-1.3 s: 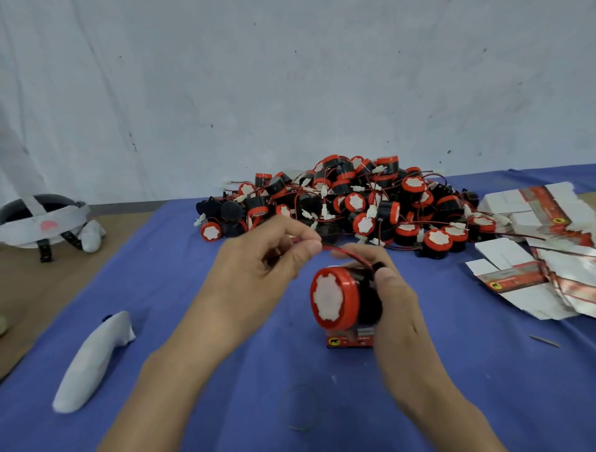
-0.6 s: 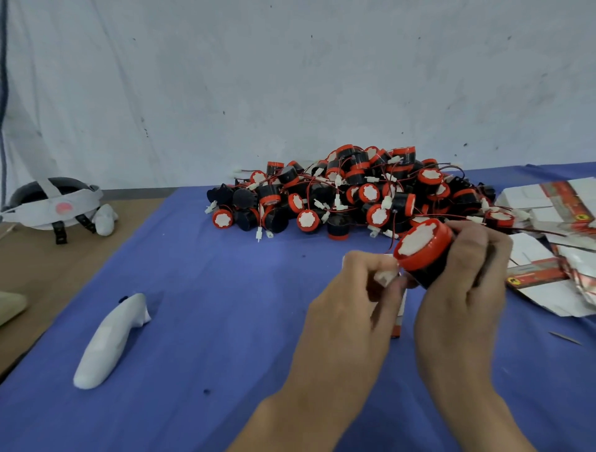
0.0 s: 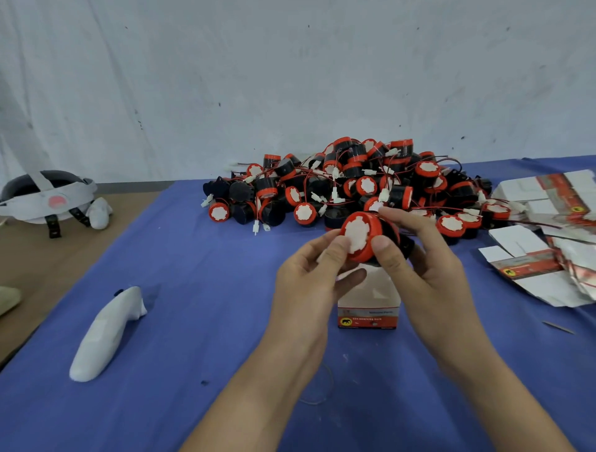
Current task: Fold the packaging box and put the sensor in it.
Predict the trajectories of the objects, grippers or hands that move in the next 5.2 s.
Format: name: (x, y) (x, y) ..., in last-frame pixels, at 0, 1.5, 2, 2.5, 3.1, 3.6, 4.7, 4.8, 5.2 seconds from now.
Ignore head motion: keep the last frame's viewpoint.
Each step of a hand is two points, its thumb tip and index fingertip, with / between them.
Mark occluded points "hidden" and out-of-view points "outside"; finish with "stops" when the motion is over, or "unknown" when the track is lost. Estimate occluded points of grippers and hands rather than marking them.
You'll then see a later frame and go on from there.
red and black round sensor with wire: (369, 237) (352, 294) (365, 296) (363, 301) (368, 305) (373, 308) (351, 310) (349, 311) (342, 316)
red and white packaging box: (369, 303) (355, 296) (364, 304) (364, 309) (368, 314) (375, 318) (353, 320) (351, 321) (344, 325)
left hand: (345, 239)/(351, 233) (336, 272)/(332, 271) (340, 297)/(353, 286) (316, 311)/(346, 291) (338, 310)/(359, 289) (350, 313)/(343, 316) (319, 279)/(332, 278) (317, 275)/(333, 284) (326, 269)/(325, 294)
right hand: (378, 241)/(377, 210) (333, 319)/(357, 279) (361, 286)/(363, 276) (366, 294)/(371, 291) (389, 284)/(378, 288) (395, 299)/(384, 296) (381, 307)/(360, 289) (374, 290)/(348, 272) (365, 299)/(341, 271)

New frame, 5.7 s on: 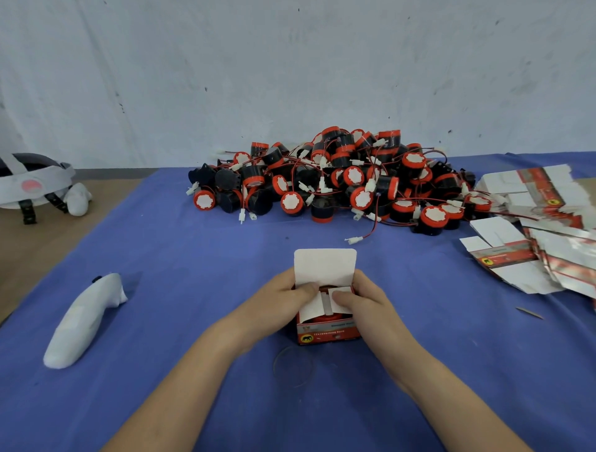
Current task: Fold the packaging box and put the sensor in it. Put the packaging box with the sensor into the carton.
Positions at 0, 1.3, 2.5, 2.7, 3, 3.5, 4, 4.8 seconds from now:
red and white packaging box: (327, 315) (328, 318) (327, 319) (326, 320) (326, 320) (326, 321) (324, 319) outside
left hand: (314, 282)/(334, 272) (296, 304)/(324, 286) (316, 314)/(321, 305) (316, 314)/(321, 307) (315, 318)/(321, 308) (307, 335)/(323, 314) (312, 331)/(323, 311) outside
right hand: (336, 297)/(322, 281) (335, 338)/(321, 283) (340, 313)/(328, 292) (341, 312)/(329, 299) (336, 322)/(328, 310) (339, 334)/(332, 324) (335, 327)/(335, 330) outside

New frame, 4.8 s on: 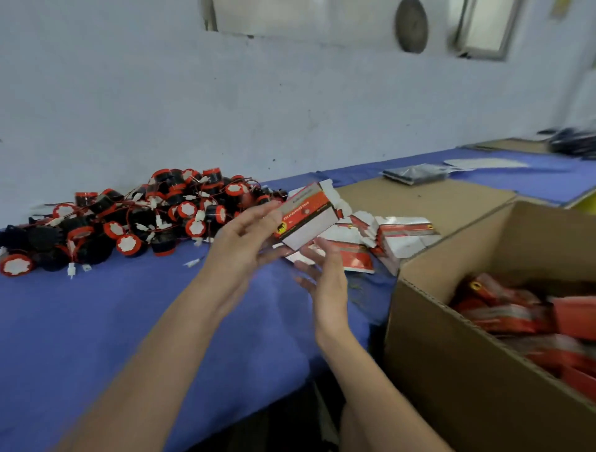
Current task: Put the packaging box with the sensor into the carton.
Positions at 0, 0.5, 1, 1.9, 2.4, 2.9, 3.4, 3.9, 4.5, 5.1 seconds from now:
red and white packaging box: (300, 245) (300, 245) (300, 245) (298, 239) (197, 245) (155, 294) (159, 293) (167, 291) (169, 288) (140, 302)
left hand: (280, 212)/(285, 204) (335, 204)/(345, 198) (130, 320)/(133, 312) (129, 285)/(133, 286) (143, 285)/(145, 270) (120, 322)/(118, 295) (155, 326)/(113, 286) (178, 325)/(130, 283) (153, 314)/(138, 293) (116, 306)/(144, 326)
right hand: (327, 247)/(311, 233) (318, 268)/(312, 258) (242, 294)/(247, 277) (288, 254)/(292, 247) (226, 232)/(212, 244) (156, 324)/(183, 267) (180, 315)/(196, 266) (186, 298)/(202, 265) (174, 293)/(198, 258) (132, 339)/(151, 274)

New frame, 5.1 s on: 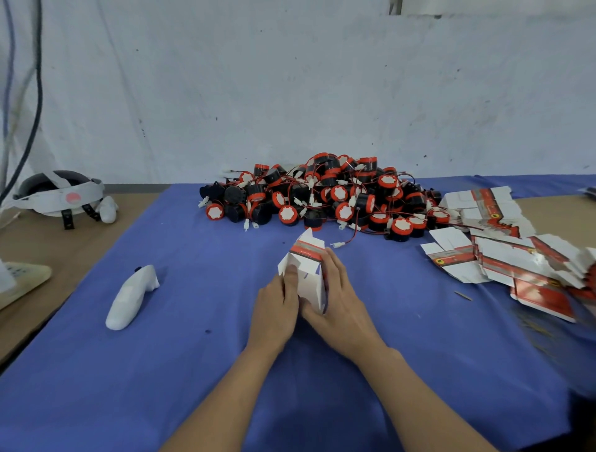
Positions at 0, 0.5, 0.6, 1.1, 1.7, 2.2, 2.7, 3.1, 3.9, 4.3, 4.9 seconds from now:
red and white packaging box: (306, 267) (302, 267) (310, 266) (322, 255) (300, 262) (326, 271) (328, 273) stops
left hand: (292, 265)/(304, 289) (282, 261)/(294, 274) (285, 264)/(296, 270) (317, 280)/(301, 263) (316, 280)/(275, 245) (337, 301)/(316, 246) (341, 301)/(306, 246) (339, 299)/(320, 254) (338, 298)/(320, 255) (342, 302)/(322, 254) (338, 295)/(323, 269)
right hand: (300, 297)/(320, 246) (296, 304)/(319, 251) (301, 295)/(328, 249) (311, 285)/(352, 248) (336, 282)/(325, 275) (344, 265)/(338, 249) (339, 267)/(342, 249) (338, 267)/(337, 251) (337, 269)/(341, 253) stops

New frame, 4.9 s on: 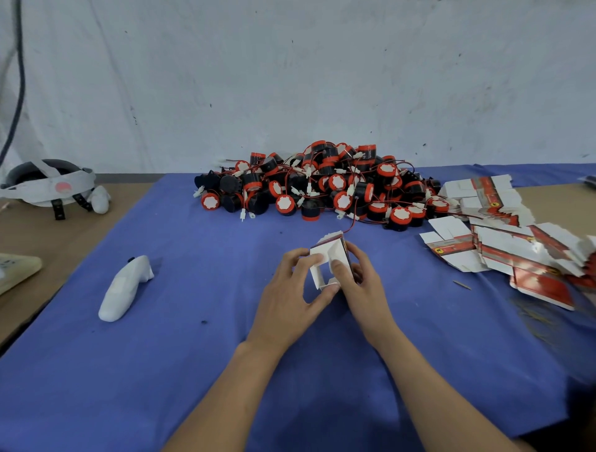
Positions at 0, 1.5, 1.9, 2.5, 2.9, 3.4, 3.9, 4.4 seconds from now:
red and white packaging box: (330, 261) (319, 264) (325, 261) (313, 267) (309, 269) (308, 269) (308, 267) (317, 258)
left hand: (336, 284)/(322, 258) (299, 271)/(313, 268) (309, 272)/(305, 245) (310, 265)/(297, 249) (308, 265)/(306, 258) (306, 266)/(302, 256) (299, 261)/(301, 251) (288, 272)/(304, 258)
right hand: (334, 261)/(339, 241) (320, 278)/(334, 242) (325, 272)/(343, 234) (321, 270)/(327, 243) (319, 273)/(325, 245) (318, 280)/(321, 246) (325, 273)/(325, 243) (323, 281)/(336, 236)

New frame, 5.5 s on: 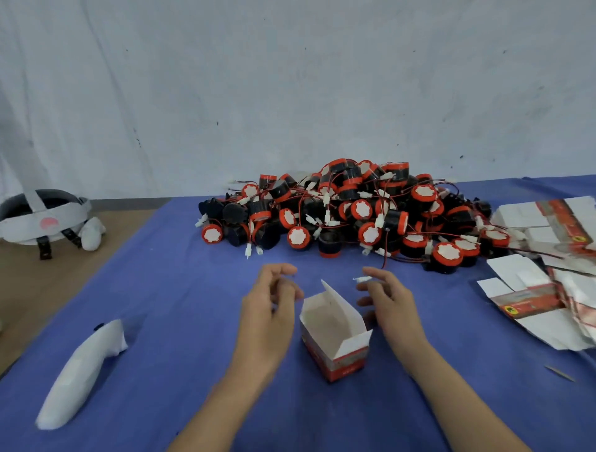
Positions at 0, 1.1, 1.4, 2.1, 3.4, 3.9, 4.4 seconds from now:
red and black round sensor with wire: (299, 238) (278, 261) (310, 282) (335, 285) (317, 277) (279, 268) (322, 307)
left hand: (284, 281)/(298, 274) (294, 278)/(259, 264) (317, 308)/(293, 271) (282, 280)/(281, 258) (316, 302)/(299, 258) (257, 271)/(274, 267) (307, 301)/(307, 286)
right hand: (371, 280)/(362, 271) (377, 270)/(371, 249) (305, 303)/(319, 257) (336, 291)/(326, 275) (309, 307)/(353, 262) (332, 322)/(375, 260) (331, 350)/(364, 287)

